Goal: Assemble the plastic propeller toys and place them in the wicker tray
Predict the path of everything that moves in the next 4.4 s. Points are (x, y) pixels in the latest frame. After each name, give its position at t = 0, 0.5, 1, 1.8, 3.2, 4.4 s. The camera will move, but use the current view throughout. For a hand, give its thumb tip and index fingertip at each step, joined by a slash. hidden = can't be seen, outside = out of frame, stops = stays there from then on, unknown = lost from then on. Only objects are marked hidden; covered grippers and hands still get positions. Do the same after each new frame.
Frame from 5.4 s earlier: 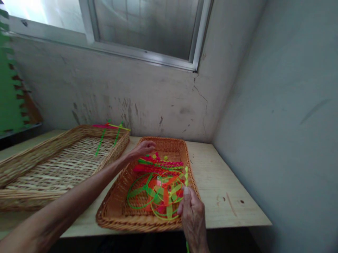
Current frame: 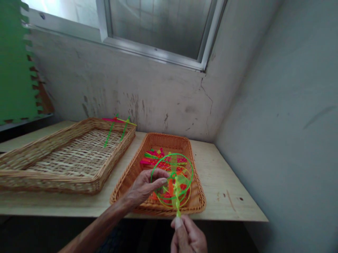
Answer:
yellow twisted plastic stick: hidden hidden (182, 201) (169, 143) (167, 136) (176, 152)
green ringed propeller: (173, 176) (173, 176) (174, 185) (159, 136) (168, 137) (180, 156)
left hand: (169, 181)/(169, 180) (168, 184)/(170, 185) (162, 168)/(169, 170) (155, 132)/(154, 134) (164, 120)/(165, 121) (169, 150)/(173, 152)

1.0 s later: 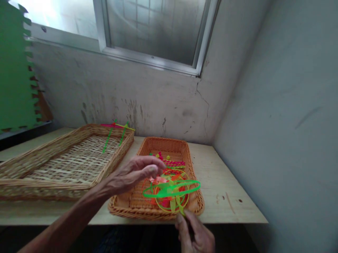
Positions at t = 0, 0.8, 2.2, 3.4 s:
yellow twisted plastic stick: (180, 204) (167, 147) (165, 140) (173, 156)
green ringed propeller: (172, 188) (156, 140) (165, 141) (176, 159)
left hand: (159, 171)/(166, 173) (153, 137)/(152, 139) (161, 125)/(162, 126) (165, 154)/(170, 156)
right hand: (179, 215)/(177, 215) (182, 189)/(179, 184) (184, 188)/(180, 186) (182, 173)/(173, 178)

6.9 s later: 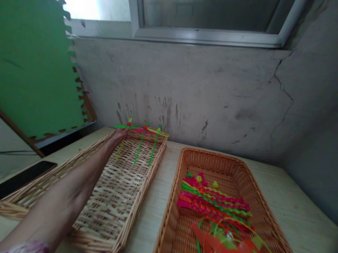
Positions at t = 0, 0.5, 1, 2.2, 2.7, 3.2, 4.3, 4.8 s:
green twisted plastic stick: (212, 201) (212, 201) (212, 201) (212, 201) (212, 201) (212, 201) (217, 212) (203, 196)
small green plastic sleeve: (189, 175) (189, 175) (189, 175) hidden hidden hidden (196, 220) (188, 210)

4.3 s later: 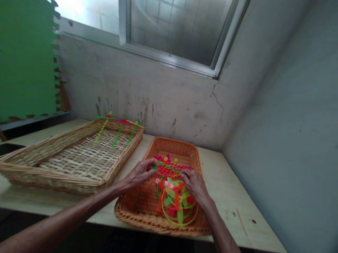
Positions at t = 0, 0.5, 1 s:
green twisted plastic stick: (170, 169) (165, 165) (163, 165)
small green plastic sleeve: (155, 167) (150, 161) (150, 160)
left hand: (156, 169)/(157, 167) (153, 162)/(152, 161) (152, 162)/(151, 160)
right hand: (182, 174)/(183, 181) (174, 167)/(176, 164) (174, 164)/(176, 160)

